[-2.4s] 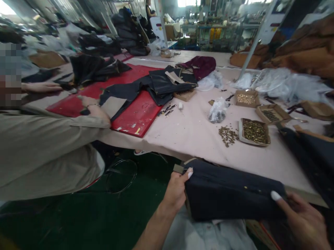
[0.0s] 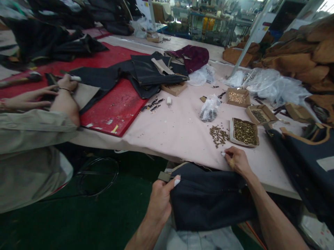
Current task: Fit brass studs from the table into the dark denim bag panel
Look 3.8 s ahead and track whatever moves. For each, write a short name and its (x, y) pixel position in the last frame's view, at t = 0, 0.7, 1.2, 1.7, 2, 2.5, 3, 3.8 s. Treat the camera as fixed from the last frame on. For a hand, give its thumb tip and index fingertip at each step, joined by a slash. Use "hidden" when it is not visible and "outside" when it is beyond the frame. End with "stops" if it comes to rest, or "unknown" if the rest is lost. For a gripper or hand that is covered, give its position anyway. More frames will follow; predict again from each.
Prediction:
dark denim bag panel: (209, 198) (208, 200) (209, 214) (216, 216) (218, 218) (215, 211) (213, 204) (213, 215)
small brass stud: (224, 152) (226, 152) (227, 156) (186, 193) (191, 193) (189, 188) (187, 184) (191, 190)
small brass stud: hidden hidden hidden hidden hidden hidden (224, 150) (200, 189)
left hand: (182, 176)/(181, 173) (181, 178)/(180, 173) (177, 195)/(173, 192) unknown
right hand: (226, 154)/(224, 153) (228, 154)/(227, 153) (226, 160)/(229, 161) (194, 196)/(189, 195) (198, 193)/(198, 196) (224, 163)/(222, 161) (225, 153)/(224, 152) (206, 193)/(204, 192)

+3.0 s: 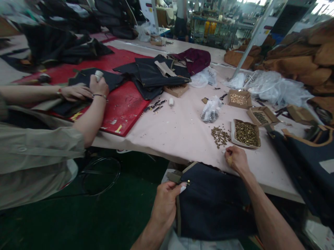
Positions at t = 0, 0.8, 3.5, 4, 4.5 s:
dark denim bag panel: (214, 203) (213, 213) (233, 212) (234, 215) (236, 211)
small brass stud: (188, 183) (192, 189) (218, 188) (216, 185) (214, 182)
small brass stud: (225, 151) (200, 188) (216, 195) (216, 193) hidden
left hand: (189, 184)/(187, 186) (191, 192)/(187, 195) unknown
right hand: (226, 153)/(225, 153) (207, 192)/(205, 191) (222, 201)/(221, 201) (223, 196)/(222, 200) (271, 201)/(271, 187)

